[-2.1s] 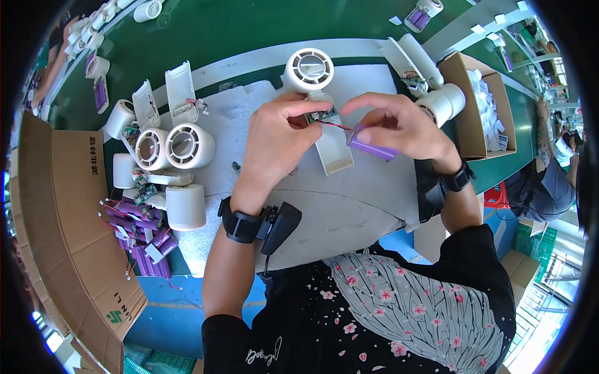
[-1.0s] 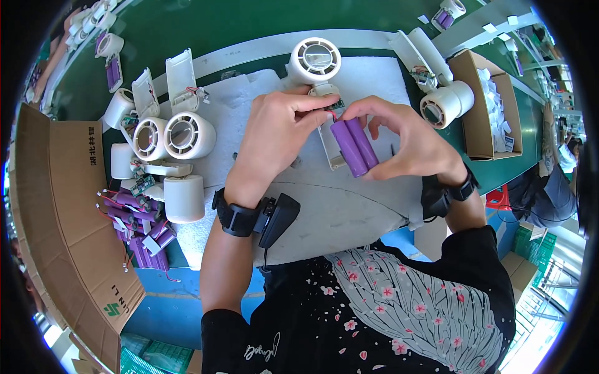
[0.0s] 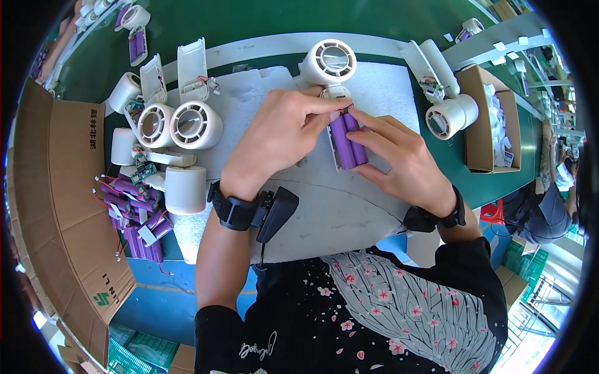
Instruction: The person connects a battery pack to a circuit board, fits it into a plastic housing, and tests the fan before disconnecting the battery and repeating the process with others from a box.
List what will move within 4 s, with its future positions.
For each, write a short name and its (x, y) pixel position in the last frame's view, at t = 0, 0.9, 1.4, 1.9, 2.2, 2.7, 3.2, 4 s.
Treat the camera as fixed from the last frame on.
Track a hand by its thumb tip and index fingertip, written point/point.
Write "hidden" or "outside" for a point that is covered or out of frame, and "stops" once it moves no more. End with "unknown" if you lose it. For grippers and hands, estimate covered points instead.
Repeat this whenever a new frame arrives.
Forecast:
white handheld fan with open housing: (336, 90) (336, 91) (334, 90) (325, 14) outside stops
purple battery pack: (348, 141) (345, 138) (342, 143) (337, 44) outside stops
white handheld fan with open housing: (195, 106) (195, 106) (195, 106) (195, 106) (195, 106) (226, 92) (345, 79) (334, 71)
left hand: (331, 113)/(348, 99) (341, 137)/(346, 103) (342, 135)/(346, 98) (341, 95)/(332, 66) (367, 121)/(353, 117) (375, 126)/(357, 125) (364, 93)/(351, 81) (356, 96)/(345, 84)
right hand: (361, 169)/(353, 139) (354, 163)/(350, 120) (360, 168)/(344, 119) (362, 88)/(358, 48) (293, 64)/(245, 39) (269, 66)/(238, 48) (373, 132)/(395, 110) (188, 197)/(188, 194)

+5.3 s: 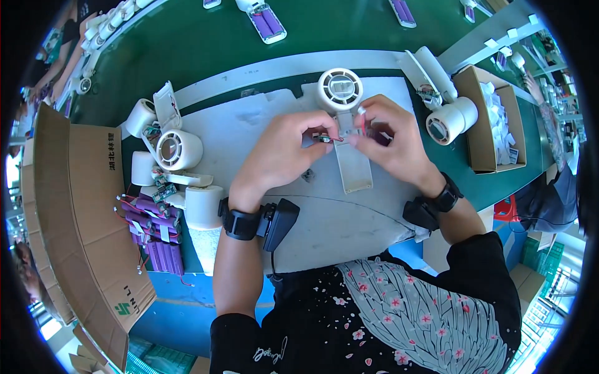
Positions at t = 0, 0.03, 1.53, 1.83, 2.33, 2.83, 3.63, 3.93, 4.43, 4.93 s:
purple battery pack: (379, 137) (376, 139) (363, 152) (364, 153) (362, 153) (375, 140) (375, 137) (374, 144) stops
small green circuit board: (321, 138) (321, 138) (333, 145) (331, 136) (327, 136) (327, 141) (328, 137) (322, 133) (327, 130) (331, 125)
left hand: (330, 149)/(331, 138) (329, 149)/(331, 138) (325, 149)/(339, 145) (335, 144)/(342, 132) (331, 147)/(336, 140) (336, 134)/(334, 133) (331, 135)/(333, 132) (329, 144)/(335, 126) (325, 147)/(330, 121) (327, 143)/(334, 117)
right hand: (357, 134)/(358, 112) (355, 140)/(353, 121) (347, 153)/(351, 147) (344, 152)/(350, 147) (343, 152)/(346, 145) (343, 146)/(343, 136) (343, 142)/(339, 135) (344, 146)/(337, 137) (345, 150)/(337, 141) (345, 145)/(340, 137)

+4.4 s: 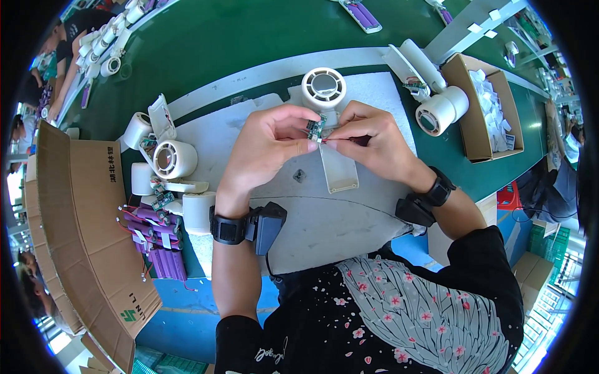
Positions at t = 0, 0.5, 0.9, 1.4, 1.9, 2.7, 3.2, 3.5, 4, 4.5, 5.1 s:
small green circuit board: (315, 130) (319, 124) (327, 125) (332, 124) (332, 122) (326, 128) (325, 130) (324, 131) (331, 132) (327, 124) (328, 125)
left hand: (315, 146)/(318, 121) (317, 142)/(322, 116) (314, 140)/(327, 111) (315, 137)/(322, 118) (316, 133)/(321, 115) (321, 143)/(323, 120) (322, 143)/(322, 122) (324, 142)/(322, 123) (326, 133)/(335, 120) (323, 137)/(335, 116) (321, 140)/(333, 118)
right hand: (336, 148)/(327, 140) (335, 143)/(330, 136) (332, 137)/(330, 110) (331, 138)/(331, 110) (329, 134)/(329, 109) (338, 132)/(338, 120) (335, 132)/(335, 120) (335, 129)/(335, 117) (341, 131)/(348, 122) (352, 120)/(350, 110) (383, 141)/(382, 131)

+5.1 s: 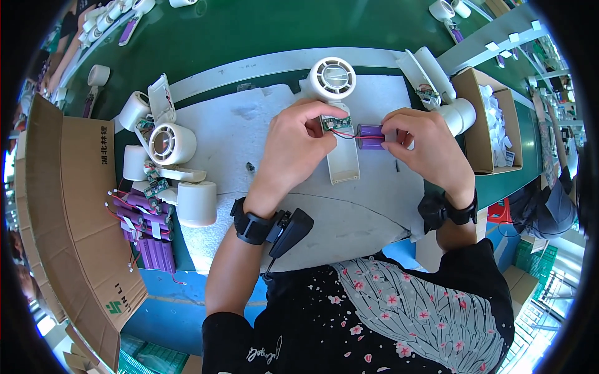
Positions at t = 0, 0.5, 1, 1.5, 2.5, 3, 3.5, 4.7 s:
purple battery pack: (376, 137) (376, 138) (374, 137) (378, 136) (381, 160) (382, 147) (377, 149) (344, 153)
right hand: (389, 144)/(389, 134) (393, 144)/(396, 140) (391, 141)/(394, 142) (392, 142)/(396, 136) (375, 155)/(352, 115) (403, 180)/(353, 116) (391, 182)/(357, 118) (354, 181)/(345, 145)

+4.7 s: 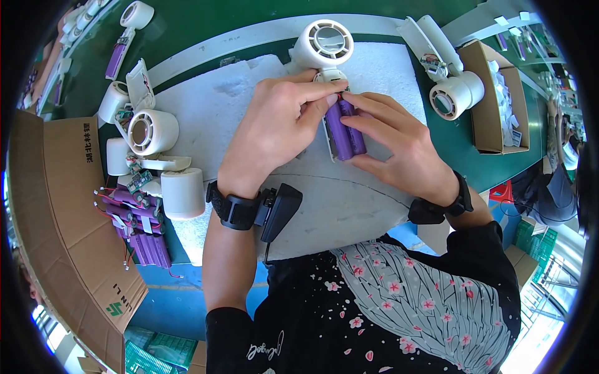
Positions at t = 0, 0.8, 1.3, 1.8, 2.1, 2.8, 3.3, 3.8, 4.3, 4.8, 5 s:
white handheld fan with open housing: (332, 77) (329, 80) (325, 77) (328, 77) (326, 80) outside outside stops
purple battery pack: (344, 128) (344, 126) (345, 122) (346, 127) (346, 129) outside outside stops
white handheld fan with open housing: hidden hidden hidden outside outside outside outside (295, 90) (328, 92) hidden hidden
left hand: (328, 99)/(342, 81) (339, 128)/(341, 88) (338, 123)/(341, 86) (336, 125)/(341, 87) (335, 125)/(342, 84) (333, 98)/(332, 74) (354, 86)/(354, 70) (336, 32)/(340, 40) (364, 101)/(358, 87) (339, 121)/(330, 113) (342, 120)/(333, 111)
right hand: (356, 159)/(345, 119) (351, 153)/(349, 109) (349, 149)/(342, 95) (351, 158)/(336, 105) (352, 155)/(337, 111) outside outside (381, 59)/(344, 34) (291, 62)/(263, 68) (178, 251)/(175, 249) (181, 253)/(181, 247)

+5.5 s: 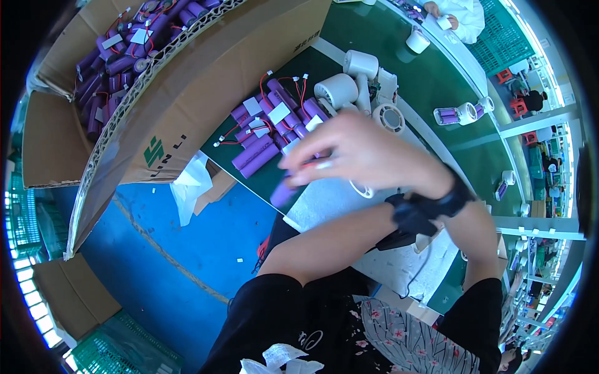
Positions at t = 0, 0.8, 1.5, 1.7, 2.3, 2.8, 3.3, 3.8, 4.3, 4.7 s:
purple battery pack: (285, 190) (455, 229) (445, 233) (444, 234) (442, 234) (437, 236) (447, 233) (452, 232) stops
left hand: (438, 228)/(438, 222) (431, 221)/(436, 213) (428, 217)/(434, 211) (424, 215)/(431, 212) (432, 220)/(439, 216) (439, 228)/(441, 219) (444, 214)/(434, 211) (448, 212)/(434, 211) (450, 205)/(435, 209) (444, 213)/(436, 212)
right hand: (307, 178)/(316, 182) (441, 218)/(445, 216) (432, 224)/(437, 219) (432, 226)/(436, 221) (430, 226)/(436, 220) (429, 225)/(437, 221) (434, 226)/(442, 221) (438, 221)/(442, 216) stops

